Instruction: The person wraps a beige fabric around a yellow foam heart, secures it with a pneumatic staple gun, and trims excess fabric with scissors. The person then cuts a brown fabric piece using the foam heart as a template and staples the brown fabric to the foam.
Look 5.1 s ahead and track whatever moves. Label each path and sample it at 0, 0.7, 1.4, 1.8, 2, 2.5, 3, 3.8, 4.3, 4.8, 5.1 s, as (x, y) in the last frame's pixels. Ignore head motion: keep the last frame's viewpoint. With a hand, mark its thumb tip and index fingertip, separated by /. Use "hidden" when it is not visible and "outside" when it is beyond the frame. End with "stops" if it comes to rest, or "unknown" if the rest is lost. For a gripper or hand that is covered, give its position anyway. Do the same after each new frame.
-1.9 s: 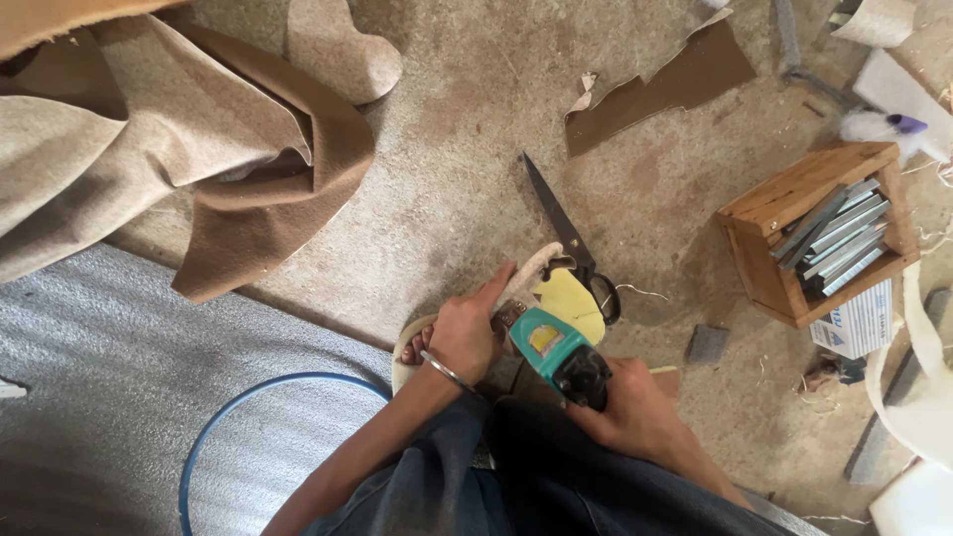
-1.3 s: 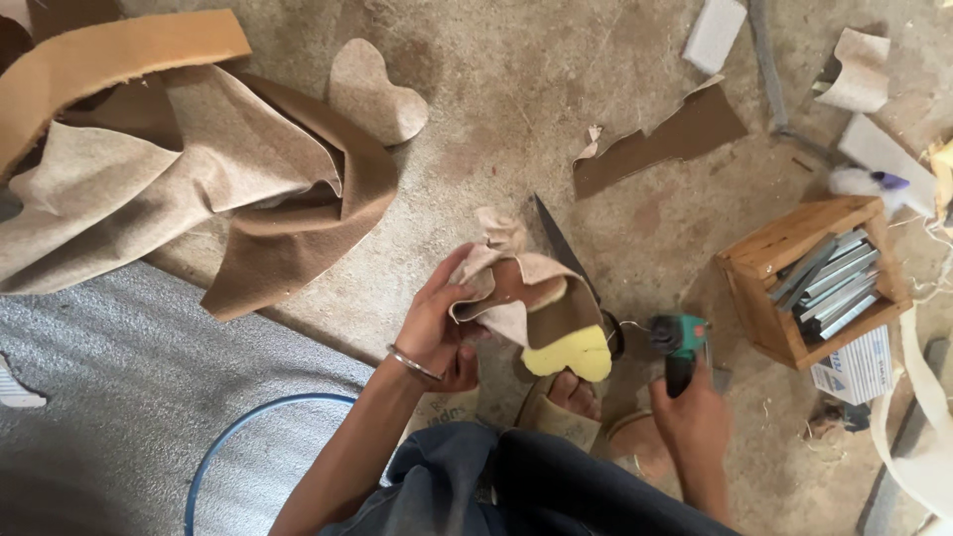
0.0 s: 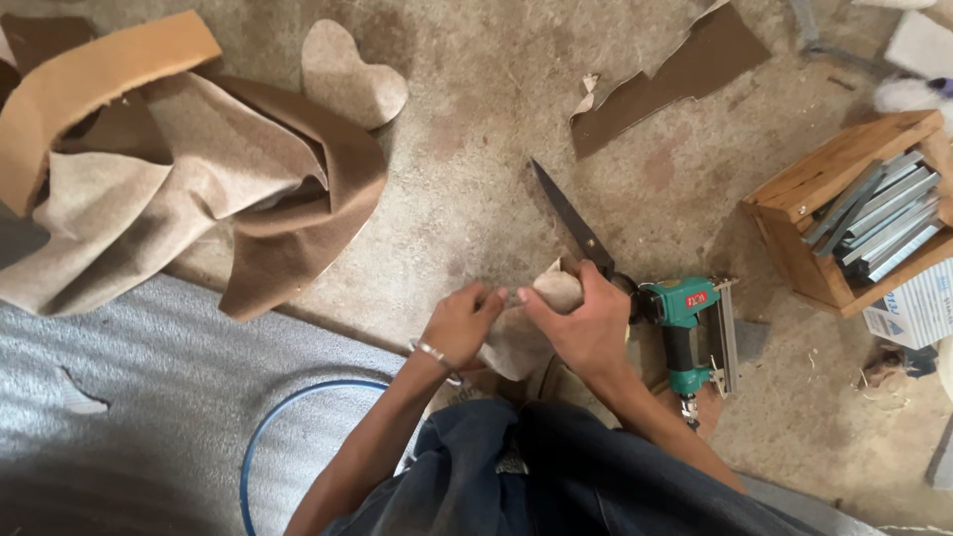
teal pneumatic staple gun: (691, 329) (691, 329) (691, 329) (691, 329) (691, 329) (691, 329) (691, 329) (690, 318) (688, 364) (636, 360) (658, 359)
beige fabric-wrapped heart with loose edges: (533, 316) (505, 314) (532, 322) (540, 305) (543, 313) (520, 312) (537, 328) (555, 286) (559, 288) (558, 293) (564, 286)
left hand: (502, 293)/(489, 311) (458, 254)/(444, 291) (517, 306)/(513, 325) (523, 304)/(505, 335) (520, 320)/(502, 346) (513, 320)/(502, 355) (507, 319)/(496, 352) (569, 303)/(549, 321) (571, 306)/(554, 311) (569, 308)/(554, 313) (570, 296)/(556, 300)
right hand: (524, 292)/(561, 274) (513, 278)/(533, 261) (564, 269)/(563, 263) (534, 273)/(561, 253) (544, 284)/(568, 266) (508, 291)/(526, 267) (536, 308)/(564, 279) (669, 350)/(713, 333) (675, 393)/(678, 364) (658, 406)/(680, 404) (664, 400)/(680, 393)

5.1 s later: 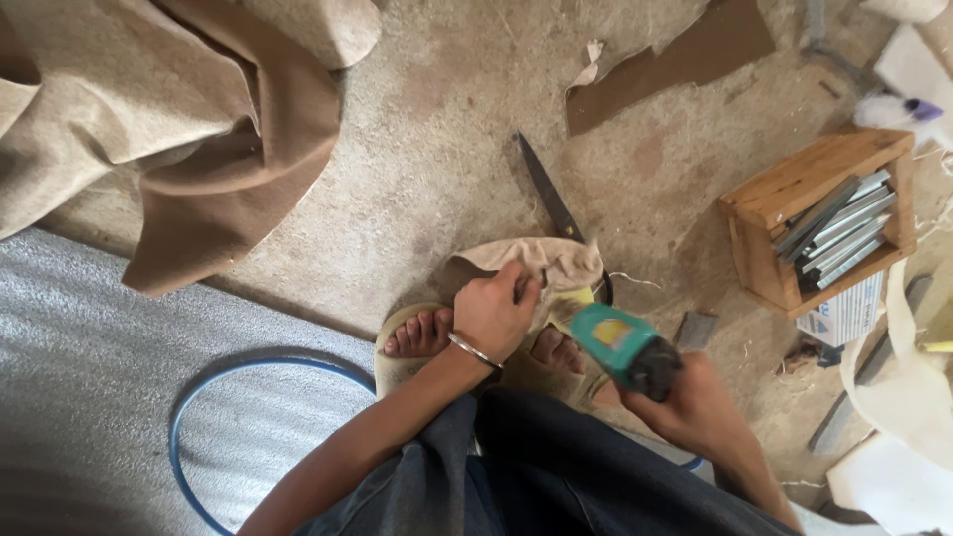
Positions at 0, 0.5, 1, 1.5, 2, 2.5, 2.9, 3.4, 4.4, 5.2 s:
teal pneumatic staple gun: (622, 351) (649, 348) (630, 338) (664, 299) (560, 244) (637, 263) stops
beige fabric-wrapped heart with loose edges: (533, 268) (553, 239) (547, 247) (546, 240) (506, 229) (543, 280) (516, 244) (516, 257) (503, 248) (513, 255)
left hand: (538, 279)/(523, 282) (577, 239)/(560, 239) (591, 261)/(571, 261) (551, 215)/(536, 219) (511, 263)/(494, 247) (513, 309)/(521, 300) (466, 223)/(471, 244) (467, 188)/(466, 237) (503, 230)/(498, 247) (510, 232)/(495, 259)
right hand: (621, 389)/(636, 382) (638, 388)/(636, 359) (640, 386)/(665, 387) (637, 337)/(664, 347) (556, 275)/(597, 239) (569, 237)/(589, 192) (550, 202)/(592, 195) (548, 221)/(581, 210) (519, 250)/(515, 225) (520, 300)/(522, 285)

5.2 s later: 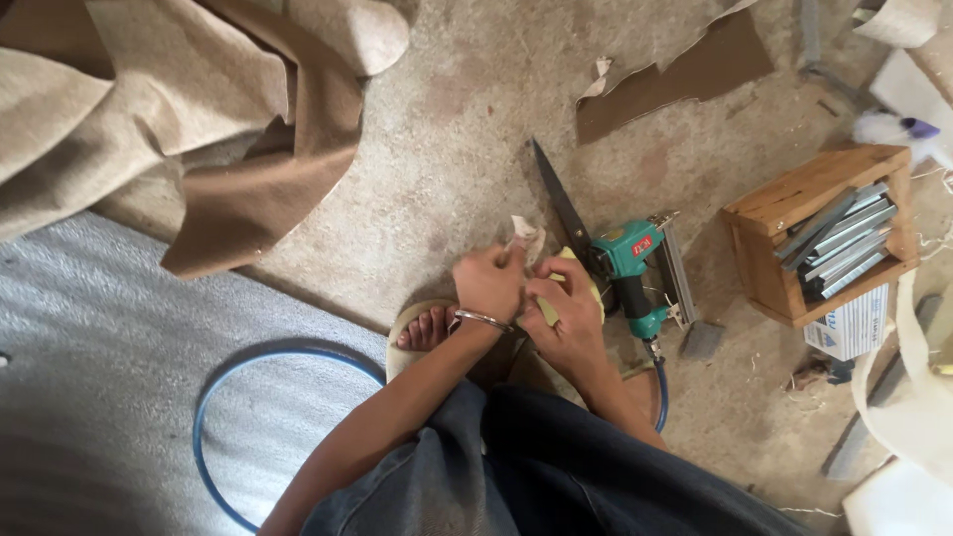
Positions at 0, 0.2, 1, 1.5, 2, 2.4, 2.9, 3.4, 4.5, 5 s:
teal pneumatic staple gun: (636, 271) (638, 266) (619, 372) (624, 365) (624, 275) (656, 295) (656, 295) (656, 295) (629, 284) (678, 341)
beige fabric-wrapped heart with loose edges: (524, 261) (528, 275) (533, 276) (535, 271) (546, 286) (550, 258) (521, 264) (530, 264) (559, 271) (551, 282)
left hand: (522, 240)/(507, 267) (549, 257)/(534, 274) (564, 274)/(542, 293) (556, 263)/(538, 281) (548, 245)/(565, 258) (522, 246)/(521, 246) (494, 209)/(500, 248) (532, 242)/(534, 266) (579, 260)/(574, 247) (601, 283)/(578, 296)
right hand: (531, 304)/(533, 288) (595, 307)/(615, 284) (629, 420)/(636, 405) (632, 402)/(640, 387) (619, 295)/(648, 254) (596, 213)/(598, 222) (552, 223)/(540, 228) (557, 213)/(540, 206) (603, 336)/(642, 298) (676, 389)/(678, 364)

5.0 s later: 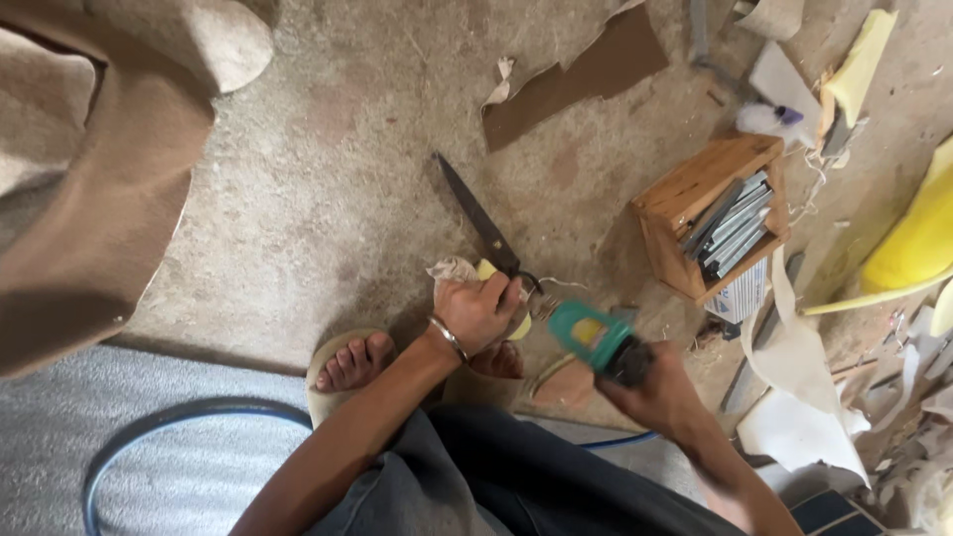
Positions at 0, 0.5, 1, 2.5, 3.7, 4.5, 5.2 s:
teal pneumatic staple gun: (597, 341) (567, 359) (548, 377) (574, 327) (574, 327) (562, 312) (575, 347)
beige fabric-wrapped heart with loose edges: (471, 286) (472, 286) (474, 284) (479, 247) (458, 278) (509, 256) (520, 256)
left hand: (520, 281)/(499, 296) (518, 278)/(502, 294) (516, 270)/(502, 283) (457, 232)/(461, 243) (434, 241)/(436, 256) (493, 216)/(487, 237) (506, 223)/(496, 245)
right hand: (598, 375)/(598, 349) (583, 389)/(577, 349) (577, 411)/(567, 359) (479, 243)/(492, 190) (496, 223)/(451, 223) (567, 344)/(592, 301) (586, 368)/(588, 337)

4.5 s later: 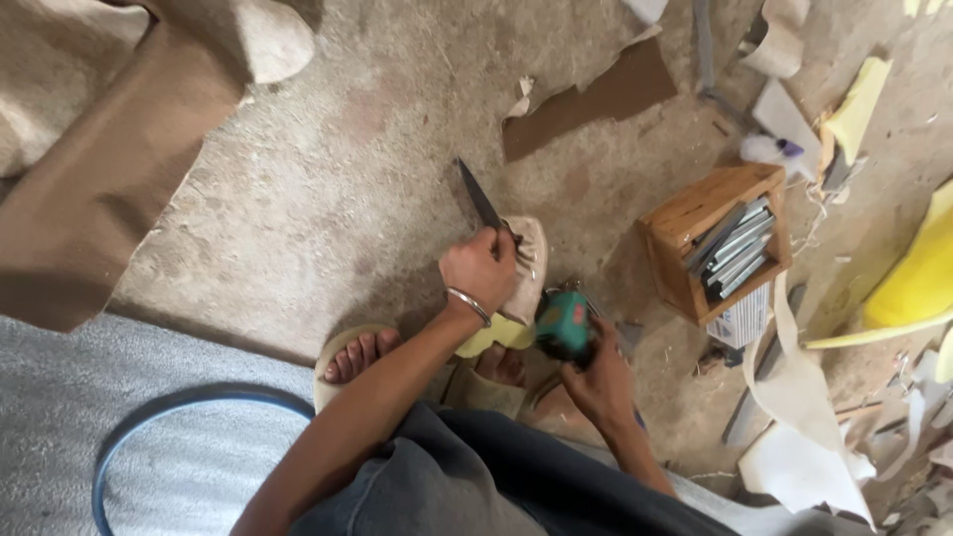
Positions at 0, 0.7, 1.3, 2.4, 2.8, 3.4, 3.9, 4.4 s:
teal pneumatic staple gun: (567, 326) (580, 354) (600, 314) (671, 396) (671, 396) (671, 396) (580, 328) (608, 345)
beige fabric-wrapped heart with loose edges: (518, 270) (529, 270) (486, 217) (524, 300) (522, 299) (530, 293) (525, 306) (507, 274)
left hand: (505, 230)/(498, 251) (517, 238)/(507, 259) (469, 183)/(485, 195) (525, 293)/(522, 251) (498, 293)/(496, 251) (496, 291)/(515, 283) (518, 318)/(532, 263) (496, 298)/(509, 237)
right hand: (570, 362)/(596, 321) (590, 382)/(593, 352) (594, 341)/(622, 311) (574, 300)/(519, 314) (561, 317)/(582, 302) (503, 338)/(509, 324) (573, 334)/(591, 308) (581, 364)/(597, 340)

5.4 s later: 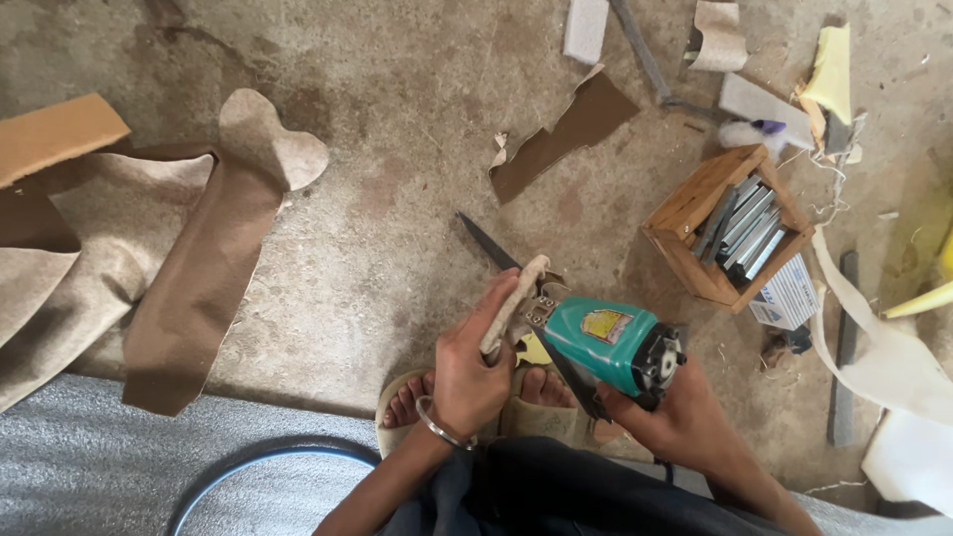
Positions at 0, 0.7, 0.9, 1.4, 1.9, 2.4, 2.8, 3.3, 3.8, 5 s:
teal pneumatic staple gun: (608, 342) (649, 341) (634, 356) (622, 396) stops
beige fabric-wrapped heart with loose edges: (518, 305) (486, 298) (492, 309) (474, 319) (447, 330) (417, 326) (416, 326) (427, 304) (426, 291) (438, 293)
large black-handled scissors: (511, 266) (511, 266) (511, 266) (511, 266) (512, 284) (565, 386) (578, 395) (584, 373) (564, 390) hidden
left hand: (506, 336)/(509, 273) (409, 282)/(462, 251) (406, 282)/(471, 246) (403, 270)/(482, 252) (367, 286)/(455, 236) (350, 275)/(419, 267) (365, 272)/(418, 266) (319, 295)/(386, 229) (366, 274)/(422, 237) (363, 276)/(443, 242)
right hand: (604, 389)/(599, 356) (634, 375)/(663, 351) (618, 386)/(636, 357) (553, 347)/(550, 317) (543, 337)/(554, 311) (655, 415)/(622, 371) (652, 423)/(663, 347) (652, 399)/(649, 353) (631, 396)/(631, 355) (574, 395)/(598, 361)

